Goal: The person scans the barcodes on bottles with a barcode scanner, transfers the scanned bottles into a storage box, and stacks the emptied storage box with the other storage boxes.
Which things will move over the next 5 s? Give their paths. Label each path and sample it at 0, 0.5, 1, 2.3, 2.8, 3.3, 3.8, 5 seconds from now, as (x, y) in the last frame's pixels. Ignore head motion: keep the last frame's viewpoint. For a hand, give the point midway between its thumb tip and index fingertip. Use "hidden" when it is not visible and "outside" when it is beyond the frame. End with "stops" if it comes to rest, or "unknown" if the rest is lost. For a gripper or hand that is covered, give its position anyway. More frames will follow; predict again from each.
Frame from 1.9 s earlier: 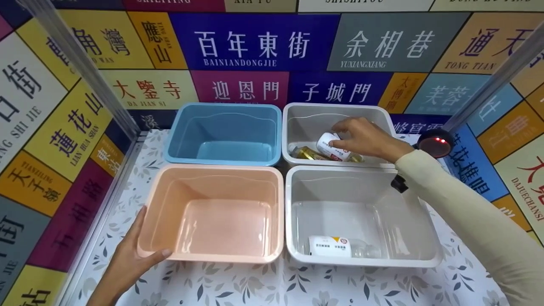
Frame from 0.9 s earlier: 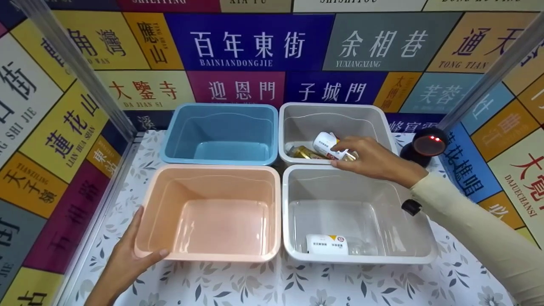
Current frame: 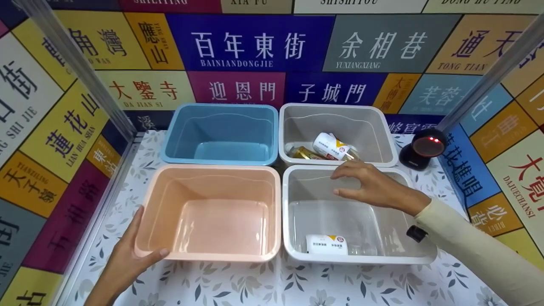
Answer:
clear bottle with white and yellow label: (338, 246) (338, 246) (338, 246) (338, 246) (337, 246) (336, 239) (337, 231) (349, 210)
right hand: (337, 182) (336, 197) (332, 208) (339, 241) (342, 246) (341, 239) (342, 229) (353, 208)

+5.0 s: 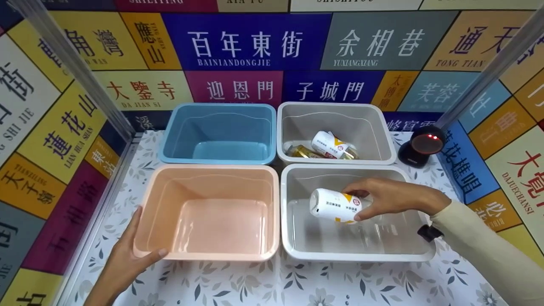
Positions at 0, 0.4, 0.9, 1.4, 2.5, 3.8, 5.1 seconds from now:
clear bottle with white and yellow label: (347, 208) (353, 203) (362, 195) (374, 185) (409, 167) (432, 164) (434, 169)
right hand: (351, 206) (356, 201) (363, 194) (377, 183) (413, 164) (439, 160) (444, 166)

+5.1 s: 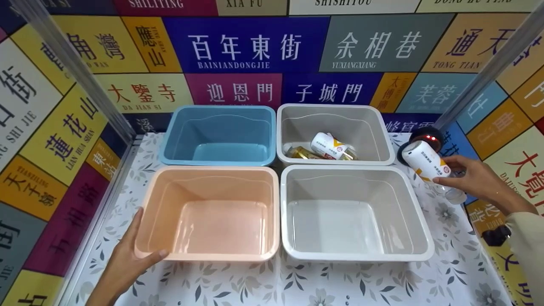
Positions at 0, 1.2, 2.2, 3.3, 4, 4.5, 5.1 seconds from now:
clear bottle with white and yellow label: (433, 169) (430, 175) (428, 164) (399, 152) (369, 149) (354, 147) (335, 141)
right hand: (442, 166) (439, 173) (437, 161) (404, 151) (374, 147) (359, 145) (341, 140)

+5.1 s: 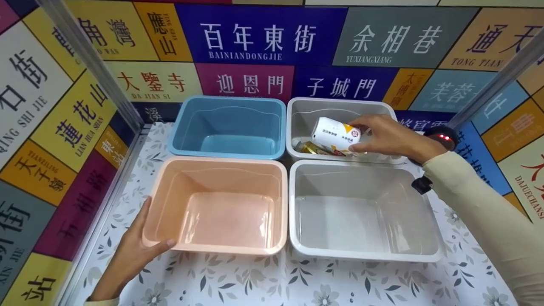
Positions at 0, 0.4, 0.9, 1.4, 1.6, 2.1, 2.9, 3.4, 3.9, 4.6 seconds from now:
clear bottle with white and yellow label: (347, 137) (331, 131) (313, 130) (295, 132) (290, 132) (276, 130) (256, 135) (248, 138) (240, 141) (239, 144)
right hand: (353, 136) (337, 131) (319, 129) (302, 131) (298, 131) (282, 129) (263, 132) (254, 136) (246, 139) (252, 136)

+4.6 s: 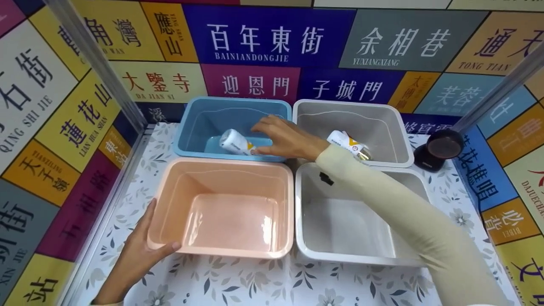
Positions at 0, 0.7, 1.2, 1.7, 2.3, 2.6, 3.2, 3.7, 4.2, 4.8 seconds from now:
clear bottle with white label and yellow V: (350, 147) (350, 147) (350, 147) (350, 147) (353, 148) (353, 148) (350, 139) (332, 124) (302, 124) (269, 128)
right hand: (258, 138) (311, 131) (344, 133) (354, 140) (359, 147) (359, 148) (356, 140) (340, 125) (310, 123) (276, 127)

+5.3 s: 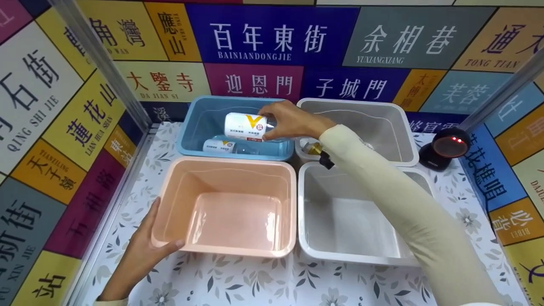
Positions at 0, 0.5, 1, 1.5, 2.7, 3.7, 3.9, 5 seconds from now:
clear bottle with white label and yellow V: (257, 127) (234, 145) stops
left hand: (177, 213) (176, 213) (175, 212) (176, 211) (176, 211) (180, 213) (183, 211) (225, 201)
right hand: (265, 126) (259, 128) (274, 131) (303, 131) (373, 150) (414, 169) (421, 172) (439, 199)

